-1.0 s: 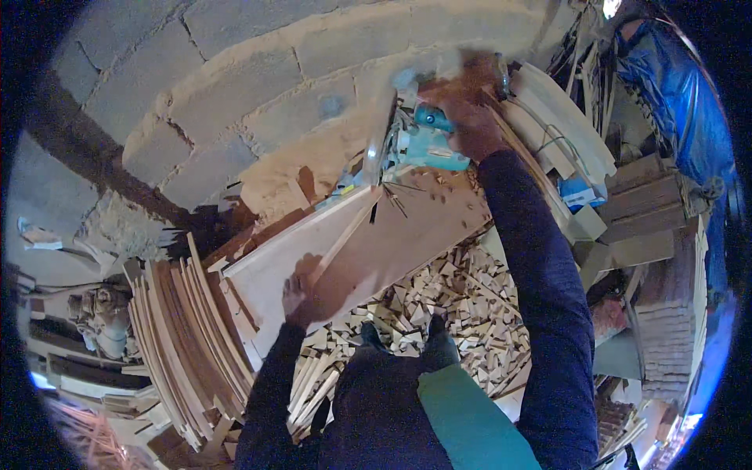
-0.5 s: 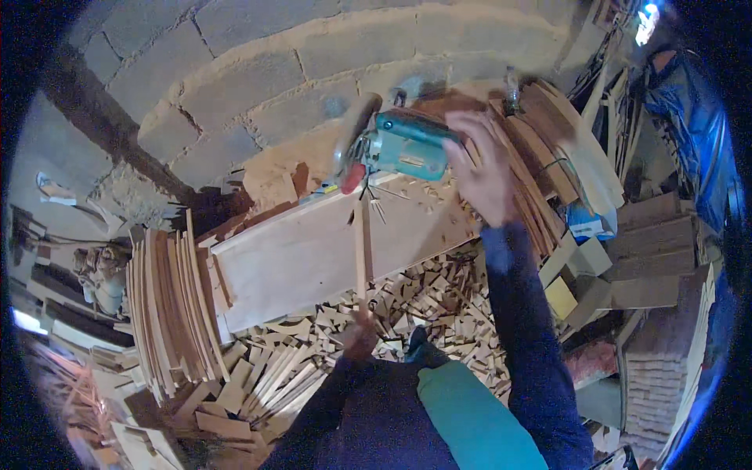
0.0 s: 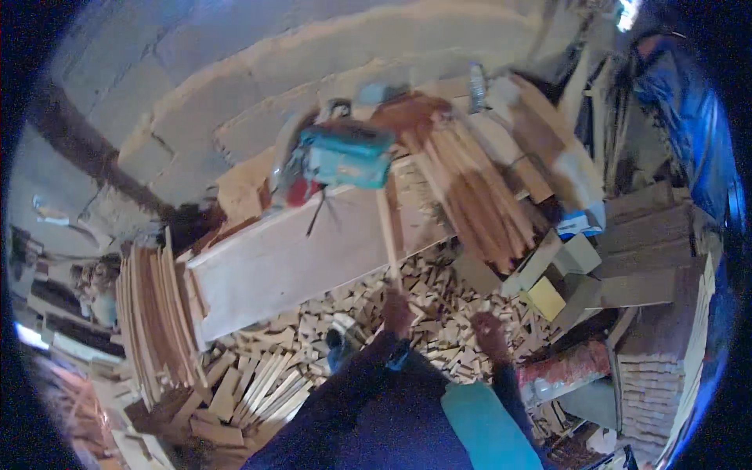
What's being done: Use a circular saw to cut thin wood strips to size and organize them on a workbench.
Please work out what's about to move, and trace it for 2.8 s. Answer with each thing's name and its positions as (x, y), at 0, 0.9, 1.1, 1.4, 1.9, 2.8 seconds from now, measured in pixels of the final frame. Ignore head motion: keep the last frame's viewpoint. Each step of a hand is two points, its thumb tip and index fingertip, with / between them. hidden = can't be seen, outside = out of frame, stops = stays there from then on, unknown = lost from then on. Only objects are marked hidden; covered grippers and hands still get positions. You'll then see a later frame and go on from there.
thin wood strip: (387, 229) (430, 184) (431, 182) hidden hidden hidden
left hand: (404, 301)/(400, 293) (475, 229)/(473, 218) (475, 227)/(472, 217) (438, 308)/(435, 304) (221, 338)/(212, 333) (200, 327)/(190, 322)
right hand: (474, 324)/(475, 319) (461, 379)/(460, 378) (460, 371)/(459, 368) (451, 356)/(452, 356) (391, 338)/(394, 338) (328, 340)/(331, 335)

